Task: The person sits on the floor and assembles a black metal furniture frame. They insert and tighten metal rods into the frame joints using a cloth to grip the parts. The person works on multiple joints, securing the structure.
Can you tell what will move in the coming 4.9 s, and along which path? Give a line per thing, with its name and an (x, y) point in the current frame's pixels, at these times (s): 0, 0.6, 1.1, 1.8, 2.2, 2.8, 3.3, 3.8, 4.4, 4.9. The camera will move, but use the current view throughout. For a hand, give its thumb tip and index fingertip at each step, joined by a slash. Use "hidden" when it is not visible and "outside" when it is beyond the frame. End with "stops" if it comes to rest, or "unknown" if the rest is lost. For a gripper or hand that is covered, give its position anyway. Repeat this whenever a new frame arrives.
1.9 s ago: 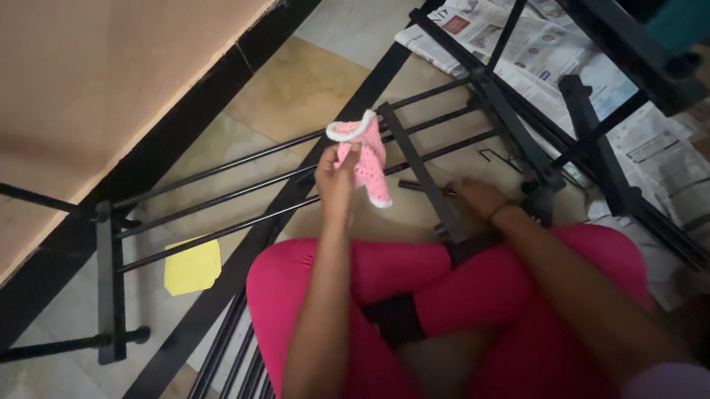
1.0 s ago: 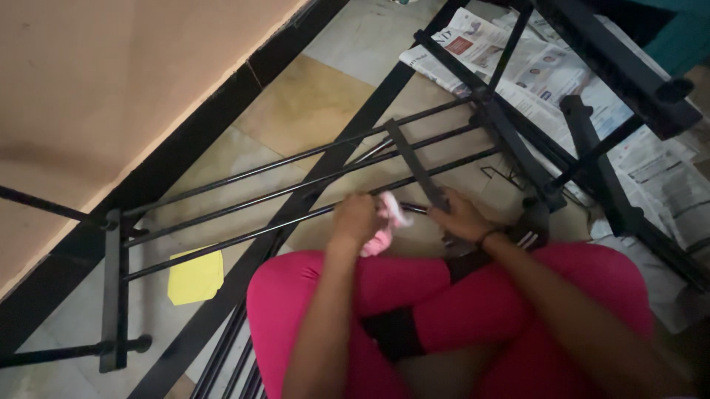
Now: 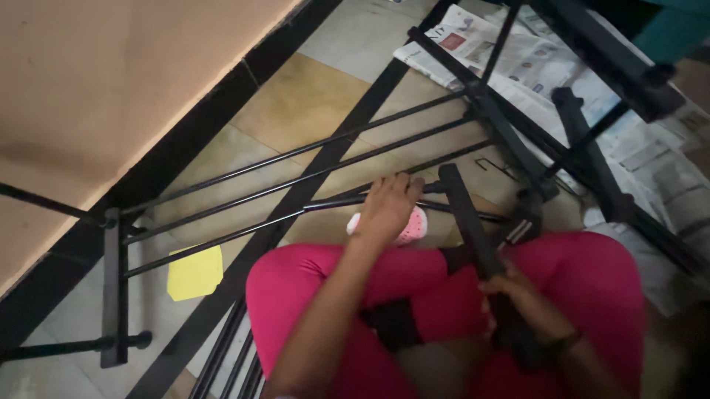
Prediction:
black plastic side bracket: (488, 264) (459, 272) (466, 281) (472, 272) (480, 277) (481, 268) (493, 266) (493, 268) (502, 263) (496, 256)
short black metal rod: (366, 198) (374, 185) (364, 195) (371, 203) (368, 194) (377, 202) (376, 193) (375, 203) (373, 207) (384, 183)
left hand: (408, 196)/(417, 179) (414, 202)/(423, 181) (406, 196)/(401, 196) (416, 209)/(408, 194) (427, 204)/(404, 192) (423, 210)/(402, 200) (421, 198)/(405, 191) (413, 210)/(407, 196) (407, 203)/(404, 201) (404, 196)/(400, 178)
right hand: (480, 275)/(482, 264) (461, 180)/(441, 197) (443, 183)/(436, 216) (447, 180)/(441, 208) (446, 182)/(439, 210) (448, 179)/(446, 201) (455, 172)/(451, 204) (452, 176)/(450, 202) (449, 175)/(447, 198) (465, 165)/(458, 194)

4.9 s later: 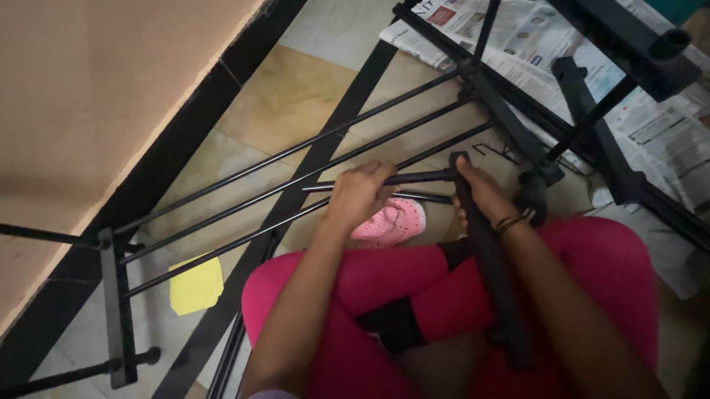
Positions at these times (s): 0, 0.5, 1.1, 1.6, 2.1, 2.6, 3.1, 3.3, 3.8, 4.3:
pink crocheted cloth: (390, 222) (390, 222) (390, 222) (390, 222) (381, 222) (443, 172) (431, 172) (434, 170) (460, 162) (438, 169)
black plastic side bracket: (491, 260) (501, 250) (465, 281) (432, 294) stops
short black metal rod: (375, 182) (363, 187) (363, 168) (368, 170) (368, 179) (382, 183) (383, 194) (388, 194) (374, 177) (389, 187)
left hand: (397, 194)/(391, 175) (377, 188)/(378, 192) (379, 165)/(374, 173) (385, 166)/(375, 172) (390, 175)/(379, 168) (405, 180)/(396, 170) (415, 190)/(409, 176) (418, 189)/(414, 178) (393, 169)/(385, 165) (410, 185)/(402, 175)
right hand: (459, 156)/(455, 186) (486, 140)/(473, 176) (431, 189)/(423, 218) (421, 196)/(426, 195) (422, 199)/(423, 194) (492, 156)/(467, 144) (447, 162)/(438, 156) (453, 157)/(448, 148) (499, 146)/(479, 136) (458, 156)/(448, 145)

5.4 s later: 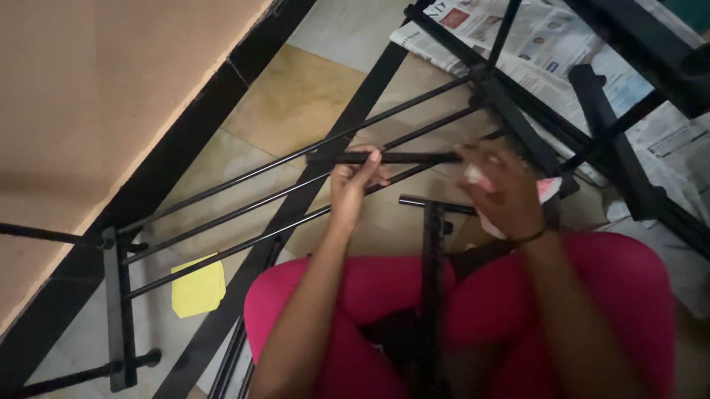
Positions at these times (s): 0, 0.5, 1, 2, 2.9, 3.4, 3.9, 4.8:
pink crocheted cloth: (521, 197) (529, 195) (541, 226) (550, 208) (469, 198) (381, 170) (375, 195) (426, 218)
black plastic side bracket: (433, 297) (433, 297) (433, 297) (433, 297) (433, 297) (433, 297) (425, 309) (471, 308)
short black metal rod: (385, 157) (425, 176) (485, 184) (447, 199) (473, 217) stops
left hand: (377, 158)/(377, 153) (395, 169)/(404, 165) (364, 154)/(368, 158) (372, 158)/(374, 163) (436, 213)/(431, 182) (337, 154)/(346, 152) (359, 162)/(360, 168) (438, 227)/(454, 206)
right hand: (462, 182)/(461, 149) (455, 190)/(448, 180) (520, 187)/(517, 182) (472, 198)/(469, 194) (498, 143)/(481, 165) (462, 163)/(457, 167) (436, 205)/(426, 216) (457, 195)/(436, 209)

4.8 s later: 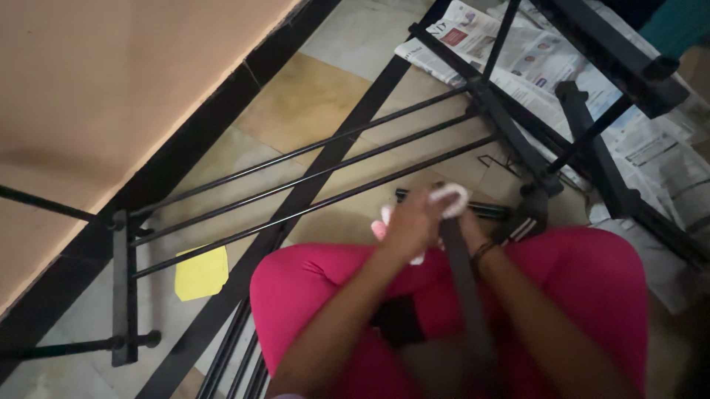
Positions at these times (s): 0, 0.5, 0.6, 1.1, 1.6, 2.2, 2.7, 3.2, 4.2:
pink crocheted cloth: (427, 213) (415, 213) (414, 211) (399, 212) (402, 217) (403, 223) (412, 225) (419, 231) (429, 221)
black plastic side bracket: (468, 294) (467, 283) (468, 281) (456, 276) (454, 273) (449, 276) (453, 275) (452, 277) (457, 316)
left hand: (439, 218)/(455, 197) (421, 205)/(439, 178) (418, 201)/(437, 175) (402, 180)/(400, 166) (405, 179)/(406, 165) (430, 195)/(434, 180) (430, 193)/(429, 182) (435, 195)/(431, 198) (432, 181)/(428, 185)
right hand: (456, 194)/(436, 207) (446, 194)/(429, 218) (446, 194)/(428, 218) (453, 192)/(427, 205) (456, 184)/(424, 192) (455, 188)/(426, 196) (453, 186)/(426, 196) (463, 188)/(439, 192) (442, 238)/(474, 223)

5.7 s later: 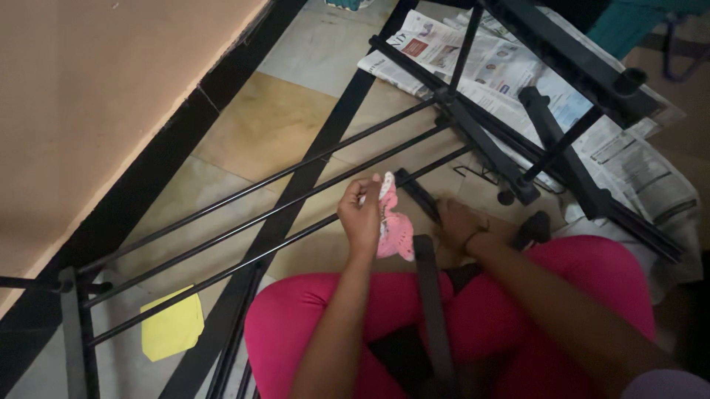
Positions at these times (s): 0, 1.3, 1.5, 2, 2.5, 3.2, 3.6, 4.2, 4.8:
pink crocheted cloth: (392, 222) (391, 223) (388, 224) (391, 225) (399, 227) (382, 236) (407, 222) (392, 224) (397, 223)
short black metal rod: (426, 197) (456, 194) stops
short black metal rod: (419, 202) (448, 198) stops
black metal rack frame: (283, 207) (290, 210) (285, 214) (292, 217) (285, 218) (302, 217) (323, 202) (366, 173) (320, 195)
left hand: (376, 179)/(379, 185) (357, 195)/(369, 189) (355, 201)/(364, 193) (359, 201)/(369, 195) (381, 178)/(385, 190) (437, 206)/(434, 204) (443, 205)/(443, 200) (462, 196)/(460, 193) (469, 198)/(467, 193)
right hand: (436, 228)/(441, 206) (536, 159)/(546, 152) (529, 165)/(537, 159) (530, 170)/(534, 170) (530, 175)/(528, 167) (545, 157)/(567, 135) (623, 135)/(571, 115) (593, 135)/(556, 119) (548, 186)/(547, 177)

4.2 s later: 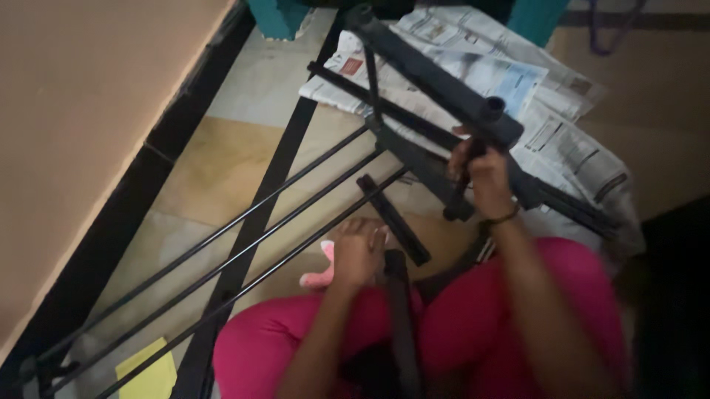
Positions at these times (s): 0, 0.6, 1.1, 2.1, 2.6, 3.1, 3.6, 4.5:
pink crocheted cloth: (324, 268) (325, 268) (336, 260) stops
left hand: (383, 231)/(382, 228) (388, 234)/(387, 228) (387, 228)/(387, 219) (485, 173)/(481, 178) (479, 150)/(475, 159) (466, 150)/(464, 154) (488, 166)/(467, 164) (449, 193)/(440, 179)
right hand: (483, 160)/(457, 142) (477, 199)/(476, 188) (472, 218)/(468, 201) (453, 222)/(454, 201) (458, 218)/(457, 195) (445, 210)/(451, 194) (444, 198)/(445, 181) (445, 217)/(455, 196)

